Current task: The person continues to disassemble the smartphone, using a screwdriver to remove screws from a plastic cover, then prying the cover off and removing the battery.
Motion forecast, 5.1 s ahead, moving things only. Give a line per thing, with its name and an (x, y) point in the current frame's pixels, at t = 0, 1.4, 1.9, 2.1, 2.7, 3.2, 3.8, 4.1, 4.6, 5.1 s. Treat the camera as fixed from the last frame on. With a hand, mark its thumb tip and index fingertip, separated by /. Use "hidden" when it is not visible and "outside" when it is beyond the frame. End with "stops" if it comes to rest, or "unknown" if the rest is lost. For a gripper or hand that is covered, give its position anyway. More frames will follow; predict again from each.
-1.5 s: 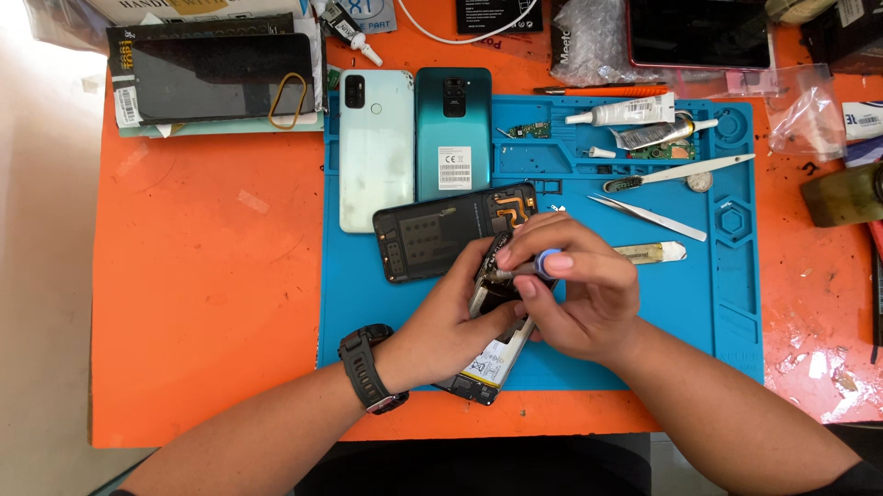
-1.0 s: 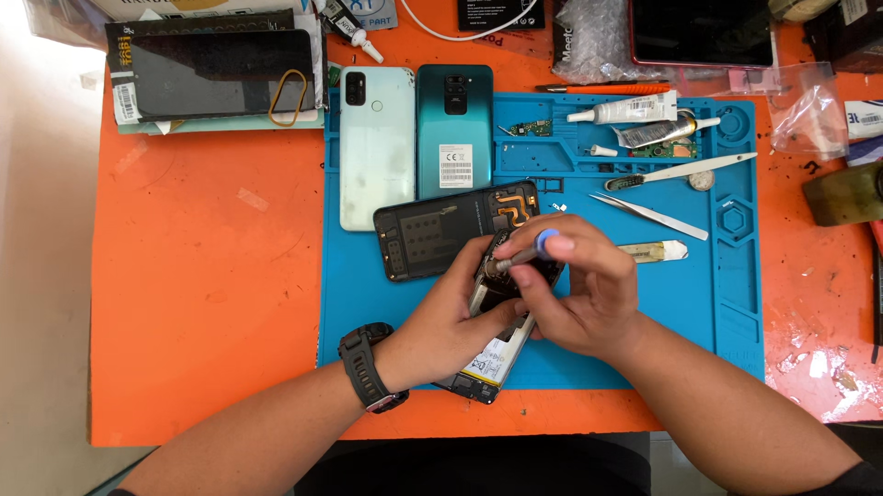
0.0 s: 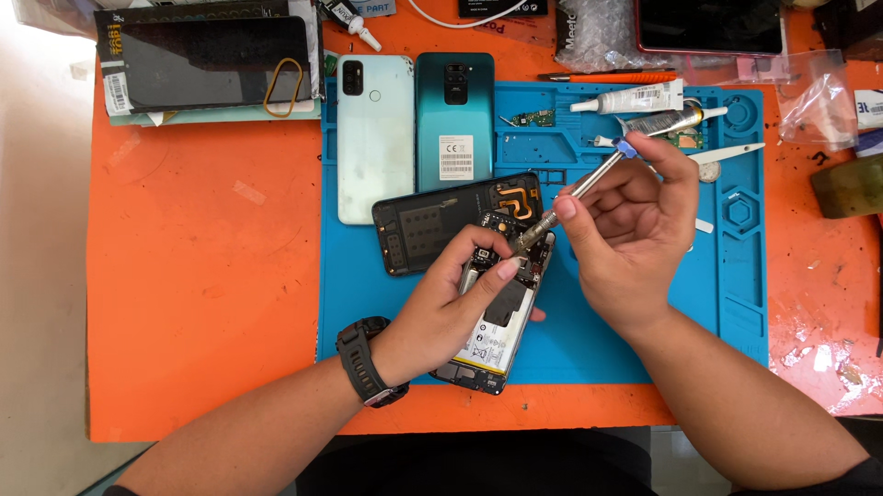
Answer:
silver screwdriver with blue cap: (571, 196) (531, 249) (517, 252) (523, 252) (535, 253) (547, 249) (540, 256) (539, 248) (603, 190) (570, 202)
black plastic motherboard cover: (513, 252) (492, 238) (489, 239) (492, 242) (493, 243) (503, 247) (503, 248) stops
left hand: (513, 265)/(509, 262) (514, 281)/(481, 198) (513, 277)/(481, 196) (511, 285)/(488, 199) (521, 289)/(497, 203) (527, 299)/(509, 211) (526, 298)/(508, 210) (525, 300)/(509, 212) (524, 292)/(496, 196) (524, 295)/(505, 221)
right hand: (564, 197)/(633, 144) (514, 268)/(562, 245) (503, 271)/(537, 248) (494, 292)/(545, 247) (545, 264)/(569, 244) (569, 254)/(586, 236) (553, 267)/(575, 246) (540, 258)/(575, 229) (596, 190)/(674, 138) (559, 210)/(624, 155)

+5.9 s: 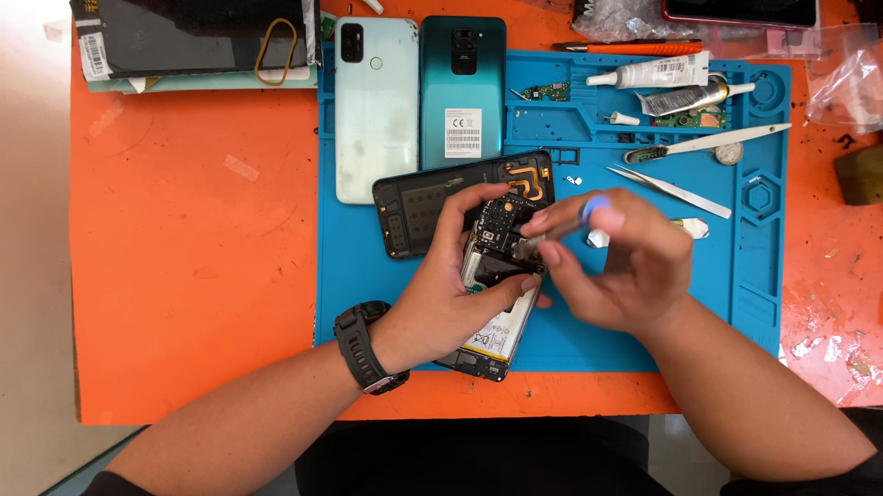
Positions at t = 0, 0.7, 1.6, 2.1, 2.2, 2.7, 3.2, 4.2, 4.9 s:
opened smartphone body: (498, 288) (496, 288) (496, 287) (496, 281) (493, 281) (498, 282) (500, 279) (514, 299) (503, 299)
silver screwdriver with blue cap: (559, 231) (551, 255) (601, 173) (584, 188) (568, 198) (606, 194) (680, 187) (621, 224) (563, 253)
black plastic motherboard cover: (510, 234) (508, 233) (512, 231) (510, 221) (506, 220) (507, 227) (511, 226) (539, 255) (521, 253)
left hand: (533, 283)/(511, 193) (533, 272)/(509, 191) (535, 267)/(522, 247) (529, 261)/(523, 255) (531, 267)/(521, 258) (534, 275)/(505, 178) (535, 278)/(519, 201) (532, 275)/(539, 228) (530, 271)/(541, 235)
right hand: (546, 246)/(599, 213) (527, 277)/(575, 259) (598, 177)/(670, 118) (566, 188)/(634, 131) (540, 213)/(607, 149) (584, 198)/(673, 153) (682, 185)/(811, 153) (602, 230)/(709, 216) (544, 262)/(582, 263)

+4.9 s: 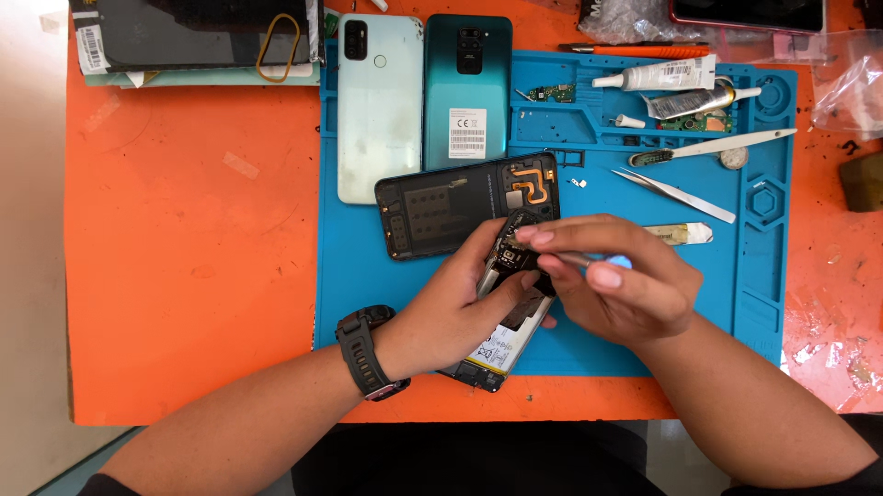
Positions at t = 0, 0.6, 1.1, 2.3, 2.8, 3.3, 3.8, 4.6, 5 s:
silver screwdriver with blue cap: (570, 256) (542, 254) (571, 255) (578, 246) (581, 239) (575, 236) (621, 199) (586, 186) (670, 157)
black plastic motherboard cover: (524, 255) (520, 258) (534, 263) (539, 266) (541, 265) (539, 264) (544, 261) (553, 268) (543, 253)
left hand: (534, 274)/(545, 237) (534, 273)/(538, 249) (538, 279)/(548, 237) (540, 284)/(552, 239) (541, 284)/(550, 236) (540, 281)/(552, 231) (540, 281)/(531, 223) (539, 284)/(542, 249) (527, 272)/(525, 235)
right hand: (550, 264)/(590, 267) (522, 265)/(557, 251) (594, 261)/(609, 253) (584, 267)/(619, 239) (604, 252)/(619, 230) (549, 251)/(612, 219) (602, 199)/(690, 140) (576, 175)/(619, 104) (666, 143)/(745, 84)

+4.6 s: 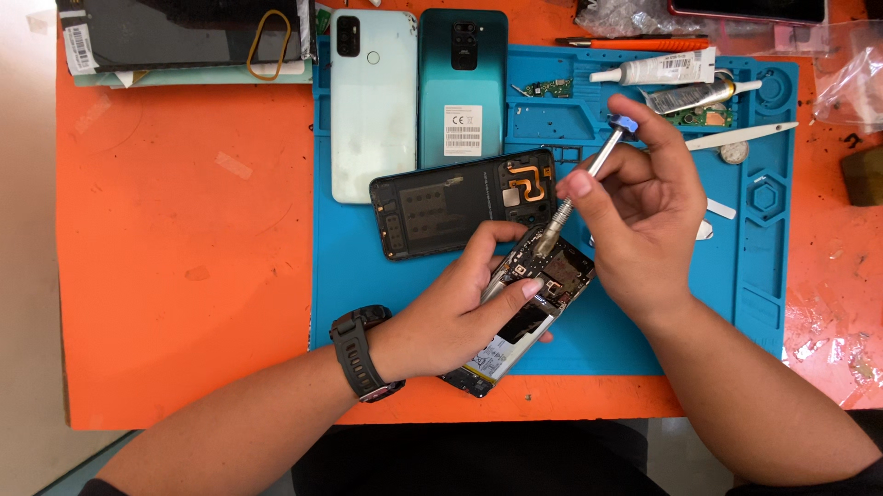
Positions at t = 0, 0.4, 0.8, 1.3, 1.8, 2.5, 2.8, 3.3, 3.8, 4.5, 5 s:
opened smartphone body: (516, 307) (514, 300) (474, 250) (487, 264) (487, 268) (492, 277) (502, 286) (505, 291) (503, 280) (501, 263) (497, 260)
silver screwdriver with blue cap: (582, 185) (668, 153) (618, 192) (678, 193) (649, 280) hidden hidden hidden (609, 276) stops
black plastic motherboard cover: (549, 267) (542, 251) (492, 190) (522, 207) (529, 215) (511, 230) (529, 232) (569, 202) (636, 175) (635, 181) (630, 169)
silver phone battery with green pull tab: (499, 339) (498, 331) (469, 280) (480, 293) (480, 297) (488, 305) (496, 313) (496, 317) (495, 308) (496, 294) (494, 289)
left hand: (536, 284)/(539, 248) (523, 272)/(521, 234) (469, 217)/(458, 167) (488, 235)/(478, 186) (495, 244)/(485, 188) (450, 249)/(484, 201) (476, 258)/(505, 207) (488, 254)/(512, 215) (517, 275)/(512, 211) (508, 259)/(505, 185) (506, 257)/(512, 204)
right hand: (572, 174)/(615, 100) (663, 140)/(742, 79) (595, 182)/(627, 119) (658, 204)/(648, 167) (642, 291)/(636, 290) (494, 322)/(512, 243) (523, 272)/(525, 248) (569, 272)/(558, 210) (659, 137)/(720, 115) (643, 142)/(661, 137) (612, 162)/(614, 173)

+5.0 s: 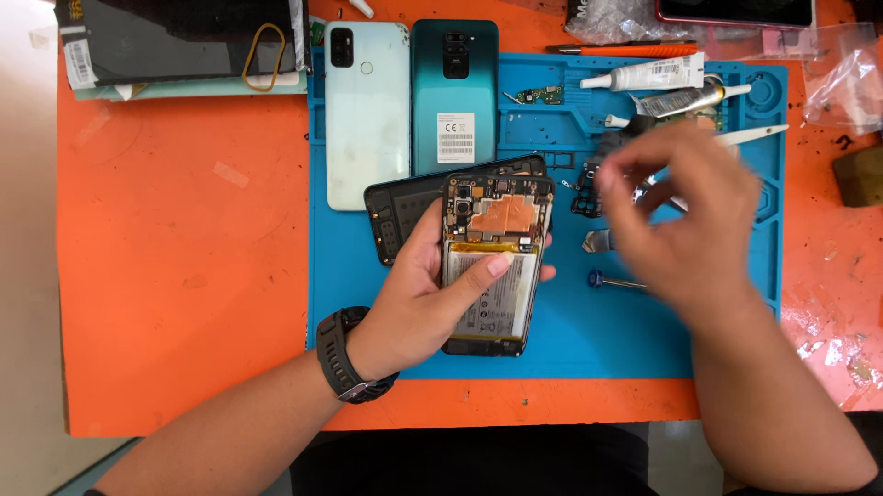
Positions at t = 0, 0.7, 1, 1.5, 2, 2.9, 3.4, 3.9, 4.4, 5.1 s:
opened smartphone body: (493, 263) (495, 245) (496, 246) (507, 259) (503, 254) (508, 263) (511, 263) (493, 242) (495, 245) (495, 237)
silver phone battery with green pull tab: (490, 292) (493, 273) (495, 276) (501, 287) (498, 282) (502, 291) (504, 291) (494, 274) stops
left hand: (502, 261)/(508, 208) (503, 264)/(493, 193) (507, 266)/(495, 193) (517, 278)/(512, 204) (514, 271)/(506, 197) (519, 280)/(514, 204) (520, 281)/(513, 206) (503, 264)/(490, 187) (503, 264)/(488, 190) (496, 263)/(495, 195)
right hand: (607, 166)/(609, 177) (537, 241)/(541, 224) (543, 242)/(544, 223) (552, 243)/(555, 237) (545, 237)/(549, 229) (548, 233)/(556, 231) (559, 242)/(560, 239) (591, 242)/(591, 242) (611, 263)/(605, 264) (522, 247)/(525, 198)

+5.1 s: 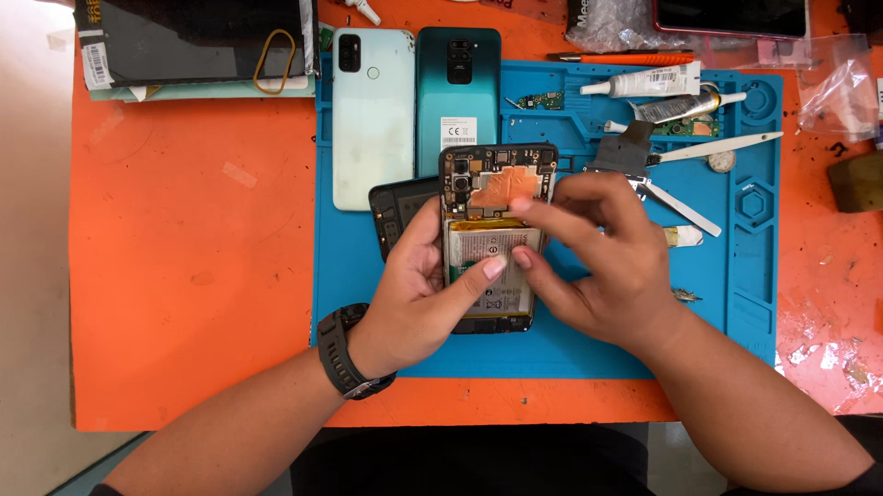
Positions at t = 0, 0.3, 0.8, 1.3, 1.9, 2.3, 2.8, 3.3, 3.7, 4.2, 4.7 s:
opened smartphone body: (494, 237) (494, 235) (488, 208) (543, 184) (539, 171) (520, 187) (543, 210) (543, 208) (531, 196) (484, 188) (471, 196)
silver phone battery with green pull tab: (491, 269) (490, 267) (491, 240) (525, 223) (523, 212) (516, 227) (540, 230) (545, 231) (558, 247) (576, 235) (536, 234)
left hand: (495, 261)/(494, 197) (497, 263)/(491, 195) (494, 264)/(462, 184) (471, 238)/(489, 179) (468, 241)/(486, 179) (485, 262)/(490, 202) (502, 278)/(517, 220) (501, 276)/(516, 219) (483, 256)/(498, 201) (477, 246)/(455, 175) (475, 233)/(447, 168)
right hand: (520, 248)/(523, 200) (524, 250)/(537, 223) (505, 273)/(506, 225) (512, 264)/(547, 167) (523, 249)/(576, 170) (522, 298)/(552, 240) (515, 257)/(529, 277) (528, 255)/(533, 277) (565, 264)/(563, 280) (634, 243)/(626, 237) (539, 230)/(570, 163)

